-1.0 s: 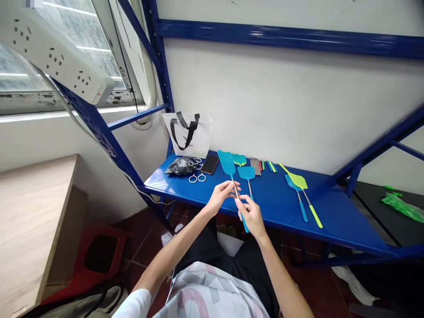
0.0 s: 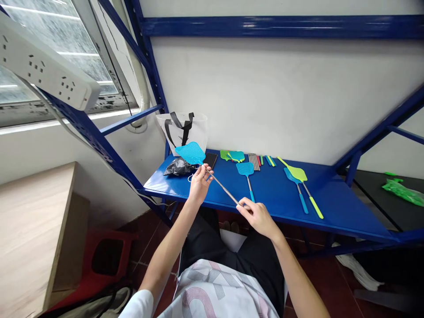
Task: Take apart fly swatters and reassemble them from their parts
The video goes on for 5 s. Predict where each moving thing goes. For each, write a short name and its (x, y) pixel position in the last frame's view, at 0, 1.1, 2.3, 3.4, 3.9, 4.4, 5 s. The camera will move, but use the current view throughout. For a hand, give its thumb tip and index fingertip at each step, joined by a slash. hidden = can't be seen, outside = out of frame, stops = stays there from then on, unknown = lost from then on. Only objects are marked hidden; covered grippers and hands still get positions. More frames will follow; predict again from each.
blue telescopic fly swatter: (217, 181) (220, 183) (222, 181) (229, 187) (201, 180) (222, 179) (235, 187)
left hand: (206, 164)/(207, 166) (213, 170)/(215, 175) (197, 163)/(201, 169) (225, 176)/(228, 180) (165, 155)/(170, 160) (206, 167)/(209, 172) (234, 184)/(241, 188)
right hand: (237, 205)/(239, 212) (240, 202)/(241, 210) (262, 203)/(264, 214) (237, 199)/(236, 209) (254, 208)/(260, 220) (259, 203)/(263, 214) (240, 197)/(237, 201)

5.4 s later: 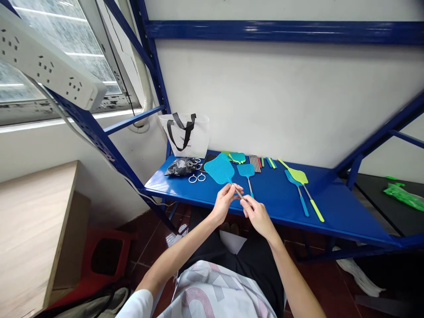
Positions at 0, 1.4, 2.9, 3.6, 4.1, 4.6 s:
blue telescopic fly swatter: hidden hidden (222, 186) (227, 184) (236, 188) (236, 188)
left hand: (236, 184)/(240, 188) (207, 170)/(211, 175) (225, 177)/(230, 180) (227, 189)/(230, 187) (227, 189)/(230, 187) (233, 184)/(237, 186)
right hand: (241, 199)/(241, 208) (270, 208)/(269, 216) (234, 207)/(232, 204) (231, 194)/(236, 203) (251, 187)/(255, 194) (250, 192)/(252, 198)

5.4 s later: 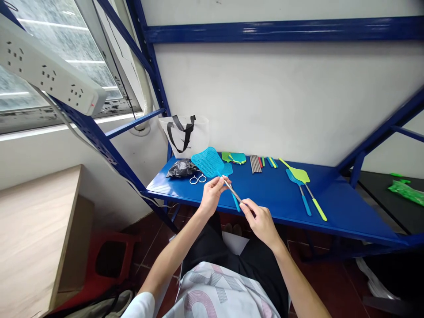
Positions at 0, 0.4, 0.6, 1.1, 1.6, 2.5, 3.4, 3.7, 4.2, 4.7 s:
blue telescopic fly swatter: (231, 188) (204, 180) (204, 178) (218, 179) (234, 191) (199, 178) (229, 185) (232, 188) (233, 189) (218, 180)
left hand: (225, 178)/(228, 180) (177, 159)/(180, 161) (174, 160)/(178, 161) (202, 167)/(208, 173) (234, 188)/(240, 193) (161, 160)/(167, 164) (219, 176)/(222, 180) (226, 182)/(230, 186) (234, 187)/(240, 191) (200, 166)/(203, 170)
right hand: (242, 204)/(238, 207) (252, 209)/(252, 217) (254, 207)/(255, 215) (255, 201)/(252, 207) (242, 200)/(241, 209) (263, 204)/(261, 208) (260, 200)/(257, 204) (258, 201)/(254, 206) (245, 200)/(242, 206) (253, 202)/(251, 210)

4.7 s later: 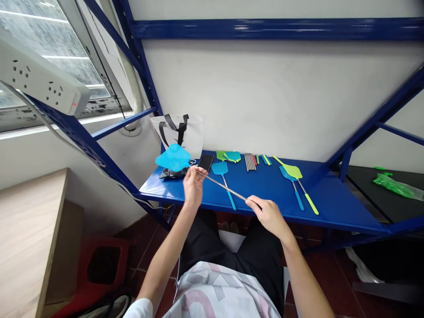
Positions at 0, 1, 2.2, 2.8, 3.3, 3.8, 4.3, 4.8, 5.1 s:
blue telescopic fly swatter: (212, 179) (210, 181) (226, 188) (227, 189) (231, 190) (243, 189) (237, 182) stops
left hand: (194, 166)/(198, 170) (163, 160)/(169, 164) (222, 183)/(228, 188) (227, 180)/(232, 186) (231, 184)/(236, 189) (229, 187)/(229, 184) (231, 194)/(231, 193) (222, 187)/(225, 184) (222, 187)/(224, 183)
right hand: (248, 200)/(247, 208) (279, 204)/(283, 214) (244, 199)/(242, 206) (237, 196)/(234, 203) (236, 198)/(235, 206) (243, 191)/(246, 202) (237, 185)/(240, 189) (257, 192)/(257, 198) (262, 191)/(259, 193)

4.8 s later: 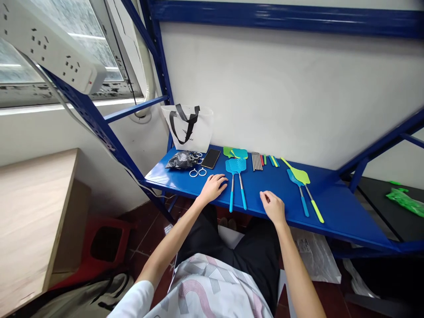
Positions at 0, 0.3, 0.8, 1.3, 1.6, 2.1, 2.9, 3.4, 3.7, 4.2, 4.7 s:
right hand: (262, 193)/(261, 200) (266, 193)/(263, 194) (259, 194)/(254, 188) (245, 200)/(238, 198) (250, 196)/(242, 190) (260, 194)/(256, 189) stops

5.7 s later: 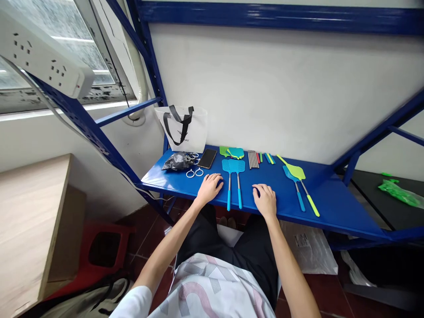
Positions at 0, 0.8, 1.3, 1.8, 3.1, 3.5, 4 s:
blue telescopic fly swatter: (229, 183) (230, 183) (262, 185) (298, 187) (293, 184) stops
blue telescopic fly swatter: (238, 183) (233, 183) (264, 185) (302, 187) (297, 184) stops
right hand: (255, 188)/(252, 186) (229, 179)/(234, 182) (261, 180)/(261, 186) (300, 182)/(301, 185) (238, 156)/(237, 154) (239, 156)/(238, 153) (236, 158)/(237, 155)

